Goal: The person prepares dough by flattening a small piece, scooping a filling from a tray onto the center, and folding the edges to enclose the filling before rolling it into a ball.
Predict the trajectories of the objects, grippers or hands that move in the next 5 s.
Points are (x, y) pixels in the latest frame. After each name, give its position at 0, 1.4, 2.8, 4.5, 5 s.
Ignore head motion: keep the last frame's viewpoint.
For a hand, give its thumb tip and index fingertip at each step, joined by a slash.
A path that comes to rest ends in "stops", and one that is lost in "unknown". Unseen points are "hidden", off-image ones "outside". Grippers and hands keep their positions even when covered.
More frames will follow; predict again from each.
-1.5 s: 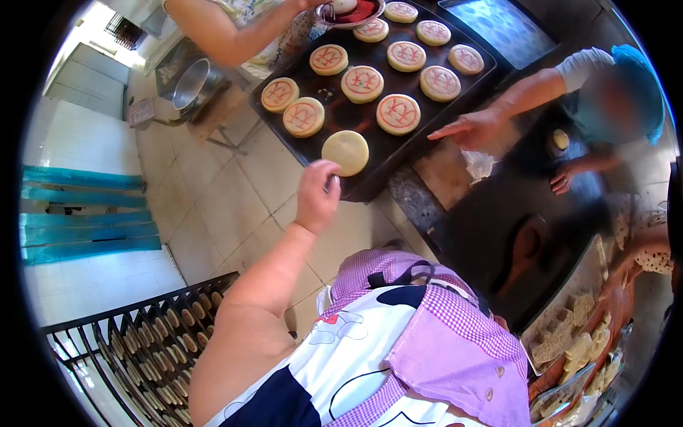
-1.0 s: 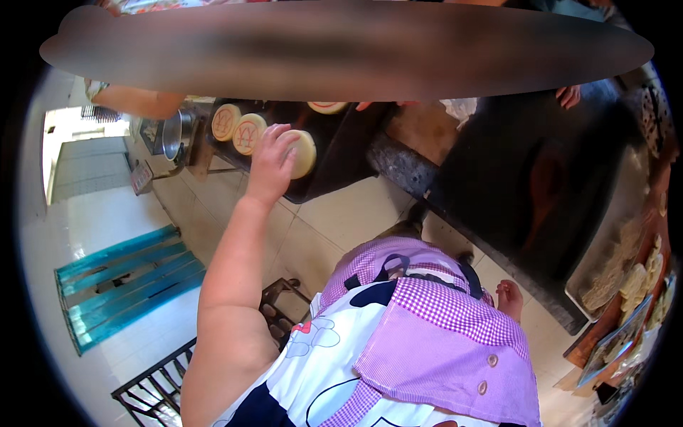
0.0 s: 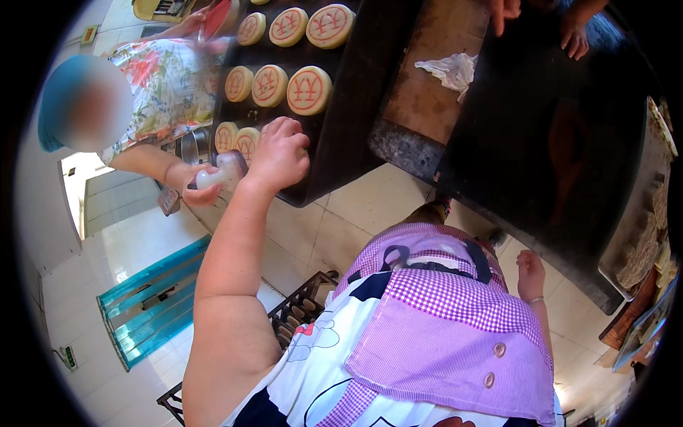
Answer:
dark wooden paddle mold: (567, 147) (567, 147) (567, 147) (558, 135) (493, 120)
left hand: (300, 153)/(303, 145) (364, 238)/(372, 232) (273, 128)/(254, 124) (367, 222)/(372, 206) (429, 195)/(441, 180)
right hand: (521, 259)/(521, 254) (521, 253)/(521, 248) (532, 240)/(533, 233) (539, 134)/(570, 159) (532, 193)/(539, 180)

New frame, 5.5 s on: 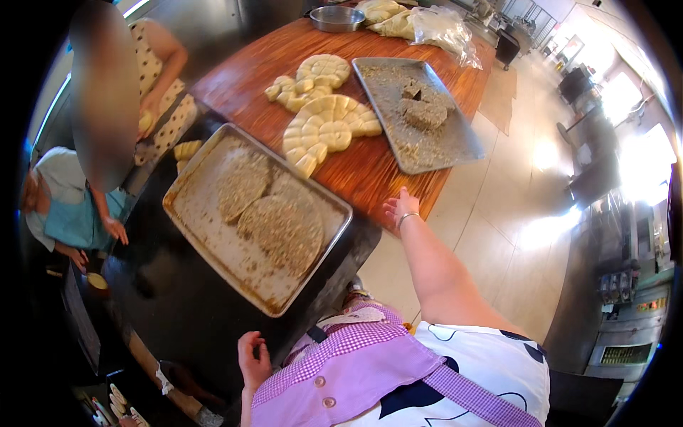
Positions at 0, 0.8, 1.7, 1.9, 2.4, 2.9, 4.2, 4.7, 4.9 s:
small piece of pale dough: (334, 139) (334, 139) (342, 139) (340, 141) (377, 169) (383, 178) (382, 181) (304, 217) (262, 275)
left hand: (259, 347)/(255, 336) (294, 302)/(291, 291) (281, 327)/(272, 315) (296, 324)/(288, 313) (305, 307)/(299, 297) (308, 295)/(303, 282) (314, 270)/(310, 259) (267, 246)/(286, 235) (241, 281)/(264, 257)
right hand: (401, 187)/(401, 194) (399, 168)/(400, 162) (337, 149)/(350, 137) (334, 159)/(348, 143) (383, 184)/(384, 167) (377, 198)/(381, 175) (383, 183)/(388, 163) (325, 217)/(318, 213) (278, 242)/(275, 238)

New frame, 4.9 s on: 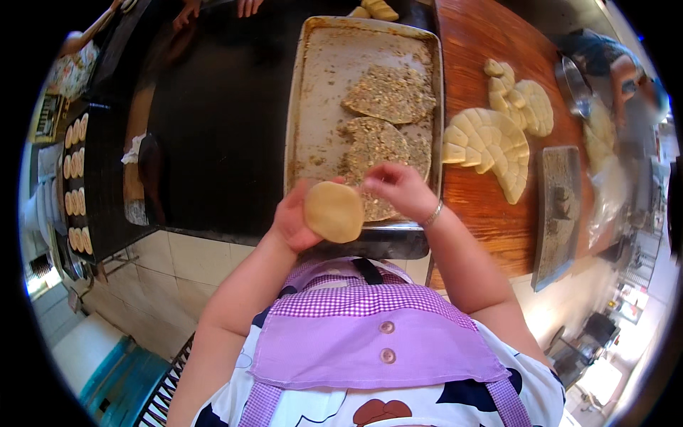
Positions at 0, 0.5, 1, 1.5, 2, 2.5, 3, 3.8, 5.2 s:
small piece of pale dough: (334, 211) (286, 226) (290, 211) (301, 183) (337, 169) (362, 164) (352, 170) (363, 163) (371, 177)
lump of nut filling: hidden (354, 107) (342, 153) (309, 171) (345, 172) (363, 173) (354, 183) (369, 165) (368, 181)
left hand: (301, 176)/(343, 180) (260, 205)/(290, 198) (265, 192)/(288, 188) (275, 156)/(308, 155) (329, 159)/(341, 147) (351, 155)/(351, 142) (349, 162)/(348, 149) (336, 148)/(345, 131) (341, 151)/(364, 155)
right hand: (368, 184)/(367, 175) (353, 141)/(357, 129) (333, 152)/(344, 132) (313, 189)/(296, 144) (366, 149)/(337, 151) (375, 154)/(363, 148) (358, 159)/(351, 149) (384, 149)/(365, 139) (357, 184)/(369, 141)

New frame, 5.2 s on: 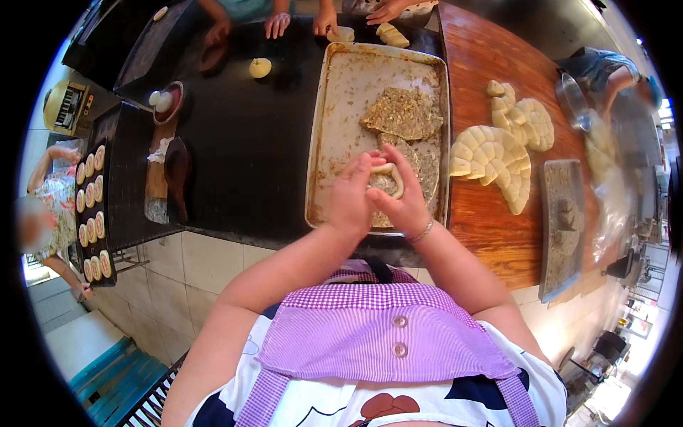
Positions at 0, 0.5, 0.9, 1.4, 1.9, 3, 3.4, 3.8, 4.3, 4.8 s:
small piece of pale dough: (385, 181) (376, 177) (381, 201) (370, 206) (355, 203) (207, 110) (225, 93) stops
small piece of pale dough: hidden hidden hidden hidden hidden (493, 164) (490, 170) (491, 212) (469, 243) (467, 241)
left hand: (361, 158)/(380, 162) (371, 175)/(377, 156) (403, 206)/(394, 165) (389, 230)/(377, 177) (361, 218)/(343, 170) (226, 94)/(208, 81) (300, 198)/(299, 172) (316, 217)/(318, 196) (346, 220)/(353, 204) (348, 223)/(357, 211)
right hand: (374, 184)/(384, 150) (383, 173)/(378, 171) (398, 166)/(366, 167) (389, 174)/(351, 174) (344, 183)/(333, 180) (464, 191)/(470, 186) (483, 164)/(482, 173) (485, 204)/(498, 206) (461, 257)/(469, 231) unknown

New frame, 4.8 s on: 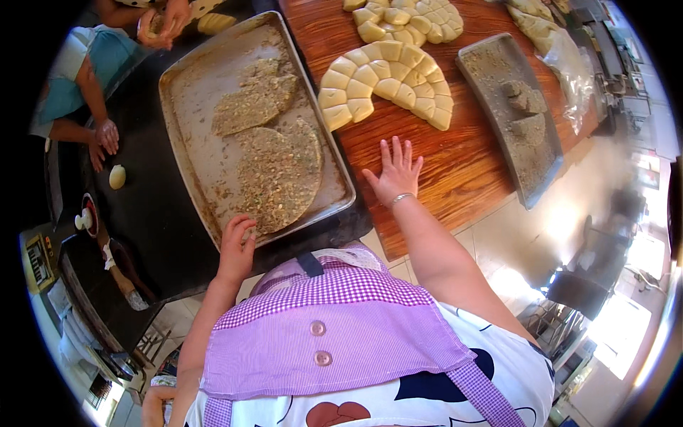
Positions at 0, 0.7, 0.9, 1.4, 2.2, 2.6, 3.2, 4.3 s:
small piece of pale dough: (399, 184) (395, 183) (401, 179) (283, 221) (217, 296) (220, 285) (223, 243) (221, 210)
lump of nut filling: hidden hidden hidden (247, 195) (263, 213) (250, 211) (225, 234) (232, 213)
left hand: (252, 239)/(253, 223) (256, 244)/(255, 228) (255, 247)/(252, 231) (215, 224)/(234, 214) (194, 283)/(211, 266) (195, 274)/(215, 258) (209, 231)/(227, 211) (207, 202)/(212, 185)

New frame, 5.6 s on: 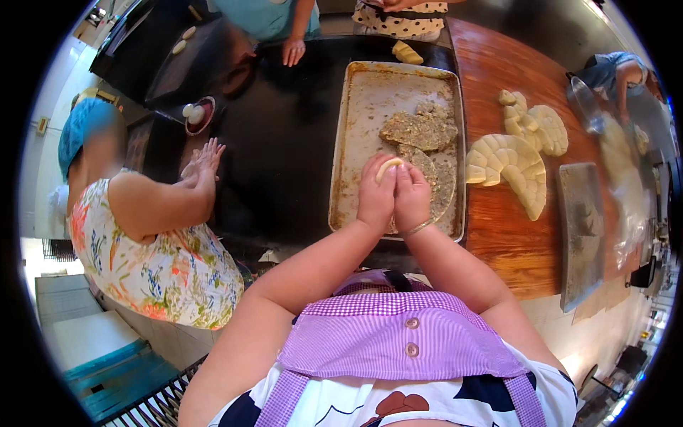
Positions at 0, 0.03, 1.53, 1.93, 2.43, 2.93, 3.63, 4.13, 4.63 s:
small piece of pale dough: (391, 172) (398, 172) (392, 187) (393, 180) (382, 175) (374, 176) (366, 164) (292, 108) (320, 91)
left hand: (383, 163)/(387, 157) (381, 164)/(385, 156) (396, 188)/(394, 160) (408, 189)/(399, 159) (381, 155)/(386, 148) (371, 151)/(375, 150) (371, 154)/(360, 128) (283, 89)/(291, 91) (330, 170)/(333, 153)
right hand: (399, 168)/(391, 162) (400, 169)/(392, 162) (404, 174)/(394, 167) (409, 161)/(383, 163) (404, 137)/(365, 158) (395, 132)/(357, 141) (386, 136)/(360, 142) (424, 164)/(422, 166) (474, 179)/(487, 176)

